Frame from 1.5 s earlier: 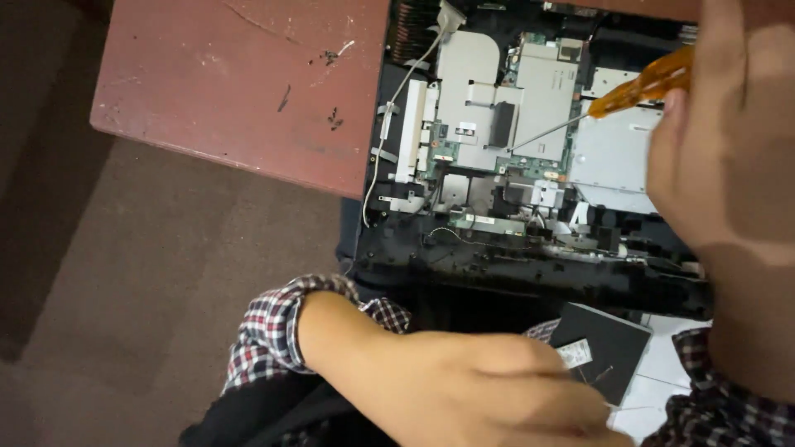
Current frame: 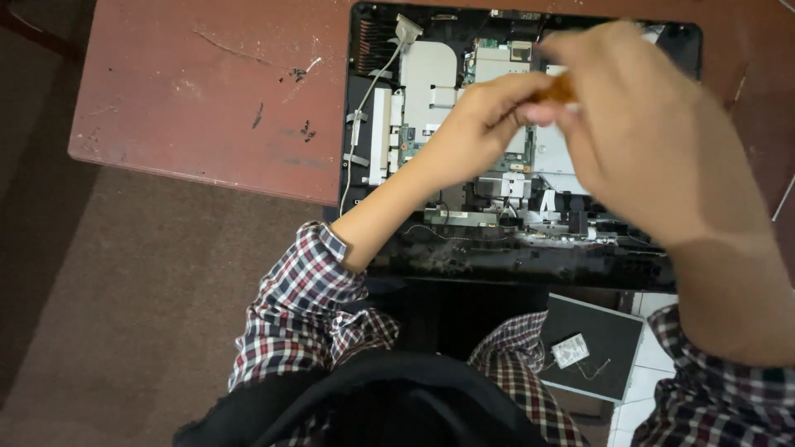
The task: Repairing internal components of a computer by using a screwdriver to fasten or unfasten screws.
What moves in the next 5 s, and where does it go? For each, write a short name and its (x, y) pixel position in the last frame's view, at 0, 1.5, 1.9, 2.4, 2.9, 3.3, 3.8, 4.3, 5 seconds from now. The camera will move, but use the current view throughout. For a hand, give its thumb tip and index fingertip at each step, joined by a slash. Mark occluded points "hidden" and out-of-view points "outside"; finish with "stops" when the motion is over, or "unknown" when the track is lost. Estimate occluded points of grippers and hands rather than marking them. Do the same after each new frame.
large orange-handled screwdriver: (542, 96) (529, 89) (539, 100) (536, 118) (463, 221) (422, 196) (429, 204) (432, 204) (415, 207)
left hand: (524, 113)/(563, 97) (528, 83)/(528, 118) (537, 99)/(561, 64) (517, 149)/(524, 152) (434, 214)/(452, 211) (409, 217)/(412, 199) (411, 204)/(430, 200) (413, 211)/(426, 206) (411, 227)/(418, 205)
right hand: (549, 102)/(551, 51) (518, 74)/(563, 46) (554, 22)/(610, 70) (497, 99)/(577, 139) (535, 219)/(529, 198) (511, 215)/(507, 203) (499, 227)/(487, 212) (515, 223)/(506, 204) (549, 386)/(560, 382)

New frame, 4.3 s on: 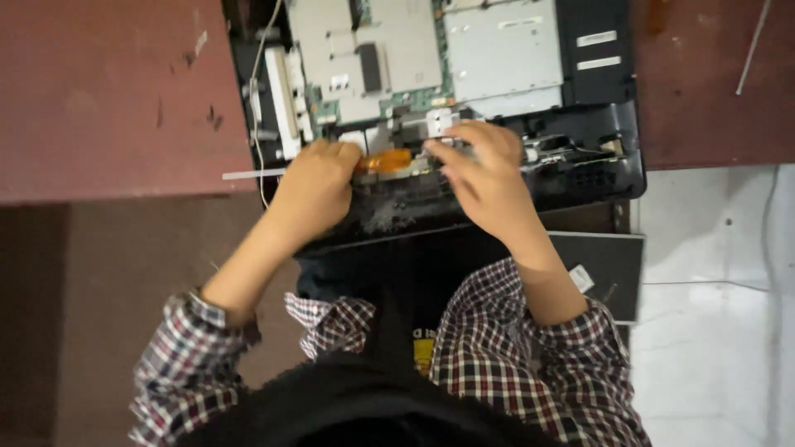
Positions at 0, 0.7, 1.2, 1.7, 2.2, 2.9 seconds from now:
large orange-handled screwdriver: (358, 164) (346, 172) (341, 159) (350, 155) (350, 175) (257, 241)
thin cable with small connectors: (588, 304) (588, 304) (591, 307) (729, 339) (706, 368) (313, 275)
left hand: (340, 176)/(352, 167) (350, 194)/(349, 169) (341, 180)/(337, 173) (356, 174)/(347, 157) (356, 200)/(351, 173) (339, 235)/(302, 257)
right hand: (443, 164)/(427, 145) (560, 323)/(571, 317) (525, 297)/(521, 291) (690, 325)/(674, 325) (778, 337)/(740, 331) (404, 189)/(391, 189)

